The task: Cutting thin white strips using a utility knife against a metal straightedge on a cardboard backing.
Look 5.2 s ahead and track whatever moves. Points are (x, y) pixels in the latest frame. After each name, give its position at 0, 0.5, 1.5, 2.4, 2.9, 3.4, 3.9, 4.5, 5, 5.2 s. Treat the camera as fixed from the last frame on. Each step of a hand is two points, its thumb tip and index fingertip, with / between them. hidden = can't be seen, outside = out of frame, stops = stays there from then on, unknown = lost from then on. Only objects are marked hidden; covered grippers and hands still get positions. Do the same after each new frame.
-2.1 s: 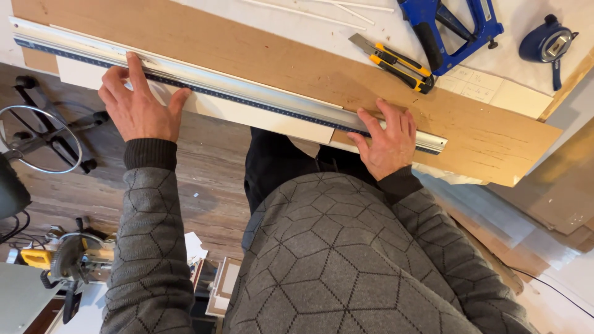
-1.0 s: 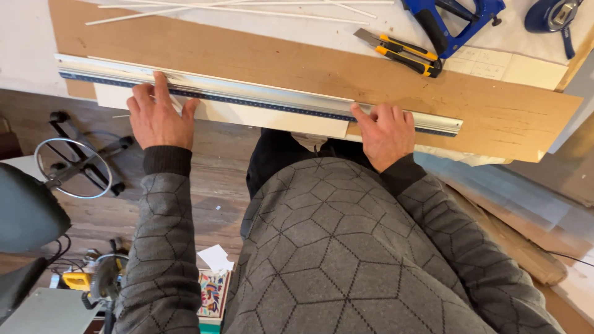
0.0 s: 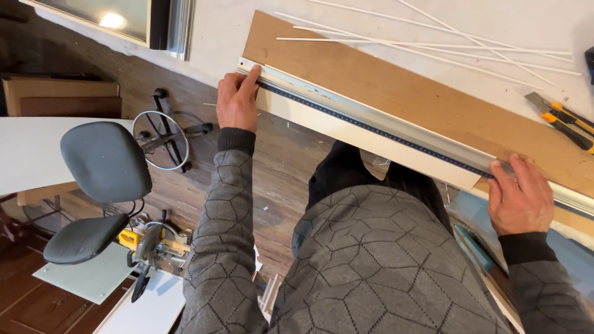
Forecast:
long metal straightedge: (381, 125) (375, 122) (377, 122) (378, 121) (379, 120) (402, 127) (402, 125) (365, 118) (365, 125) (360, 127)
left hand: (255, 88)/(257, 67) (251, 87)/(256, 64) (251, 86)/(254, 64) (251, 87)/(255, 65) (253, 86)/(255, 64) (248, 85)/(257, 68) (282, 92)/(278, 79) (325, 102)/(280, 76) (341, 112)/(273, 80) (341, 116)/(272, 83)
right hand: (491, 181)/(495, 168) (490, 182)/(493, 168) (493, 181)/(497, 170) (493, 181)/(497, 169) (495, 179)/(498, 165) (493, 179)/(497, 163) (492, 174)/(496, 156) (458, 172)/(452, 154) (441, 172)/(434, 152) (444, 155)/(441, 137)

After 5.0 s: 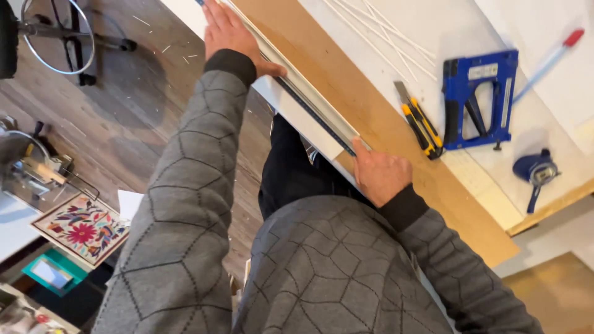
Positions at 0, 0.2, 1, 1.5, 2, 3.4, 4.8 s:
yellow and black utility knife: (420, 123) (420, 123) outside outside outside (291, 63) (401, 155)
long metal straightedge: (302, 93) (297, 95) (273, 70) (270, 70) (270, 67) (276, 68) (288, 77)
left hand: (284, 72)/(219, 3) (282, 76)/(216, 6) (278, 77)/(214, 14) (276, 75)/(218, 19) (277, 73)/(217, 16) (282, 72)/(211, 6) (283, 71)/(215, 5)
right hand: (355, 161)/(355, 140) (361, 145)/(364, 126) (296, 21)/outside outside outside (308, 89)/(293, 61) (405, 177)/(400, 147)

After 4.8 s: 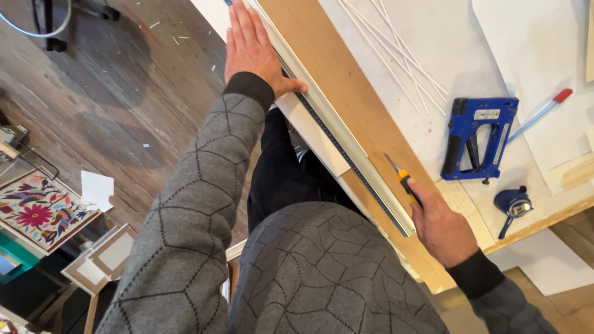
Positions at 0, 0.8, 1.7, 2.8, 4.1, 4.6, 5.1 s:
yellow and black utility knife: (410, 188) outside (298, 54) (338, 85) (278, 26) (355, 126) (390, 176)
long metal straightedge: (311, 94) (296, 87) (305, 88) (304, 90) (298, 87) (307, 85) (312, 89)
right hand: (411, 210)/(412, 183) outside (309, 91)/(303, 53) (342, 109)/(339, 75) (289, 55)/(281, 19) (368, 151)/(358, 123) (407, 204)/(393, 173)

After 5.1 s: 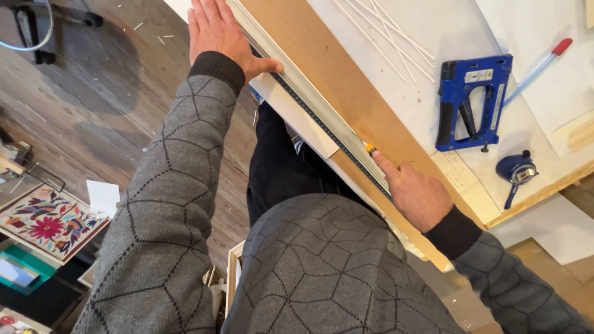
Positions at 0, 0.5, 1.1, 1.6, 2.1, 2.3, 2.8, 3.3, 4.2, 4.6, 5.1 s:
yellow and black utility knife: (376, 156) (370, 134) (387, 89) (414, 145) (426, 151) stops
long metal straightedge: (285, 74) (280, 73) (252, 61) (276, 48) (301, 78) (305, 82) (302, 80) (300, 78) (297, 80) (298, 79) (302, 81)
left hand: (281, 66)/outside (278, 65)/outside (269, 64)/outside (231, 36)/outside outside outside outside outside outside outside outside
right hand: (394, 182)/(378, 152) (370, 157)/(371, 126) (373, 111)/(392, 79) (400, 161)/(425, 147) (363, 173)/(387, 165) (362, 172)/(387, 164) (362, 174)/(385, 169) stops

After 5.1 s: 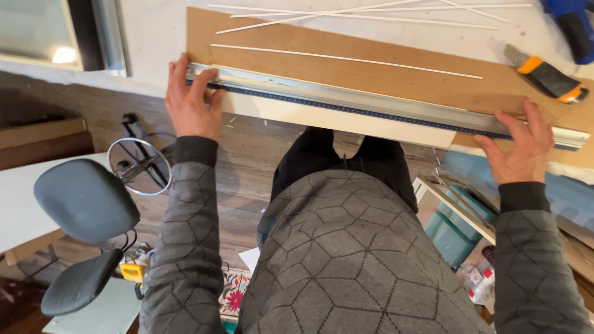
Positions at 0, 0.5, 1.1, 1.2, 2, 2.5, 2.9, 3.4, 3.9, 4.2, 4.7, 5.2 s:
yellow and black utility knife: (548, 76) (548, 76) (548, 76) (548, 76) (548, 76) (548, 76) (548, 76) (548, 76) (548, 76) (548, 76) (472, 70) (381, 18)
long metal straightedge: (366, 102) (371, 104) (372, 104) (372, 104) (373, 104) (374, 104) (367, 101) (331, 104) (294, 110) (304, 114) (305, 111) (297, 112)
left hand: (221, 96)/(214, 74) (214, 97)/(210, 75) (214, 97)/(209, 79) (214, 97)/(209, 79) (229, 103)/(225, 83) (239, 103)/(234, 82) (242, 100)/(232, 80) (271, 103)/(242, 81) (283, 106)/(229, 92) (294, 109)/(224, 95) (296, 108)/(221, 93) (292, 110)/(220, 97)
right hand: (479, 143)/(502, 124) (476, 142)/(498, 118) (474, 139)/(496, 115) (474, 139)/(495, 115) (474, 139)/(496, 116) (456, 140)/(470, 120) (451, 142)/(460, 113) (432, 147)/(435, 116) (405, 154)/(399, 125) (403, 156)/(392, 122) (459, 96)/(473, 65) (355, 16)/(351, 3)

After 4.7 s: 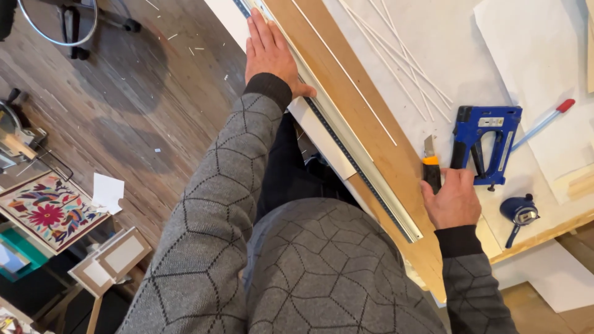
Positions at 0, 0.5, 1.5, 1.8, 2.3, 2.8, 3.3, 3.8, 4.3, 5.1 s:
yellow and black utility knife: (432, 173) (428, 95) outside (272, 6) (332, 91) (385, 167) (418, 204) (325, 61) (271, 5) (322, 73)
long metal straightedge: (319, 102) (314, 98) (304, 85) (306, 87) (309, 88) (318, 93) (319, 93) (313, 90) (307, 87) (312, 86)
right hand: (422, 184)/(444, 172) (418, 73)/(421, 60) outside (260, 2)/outside (324, 93)/(315, 66) (381, 172)/(375, 148) (414, 208)/(408, 183) (316, 65)/(308, 30) (258, 2)/outside (315, 77)/(307, 47)

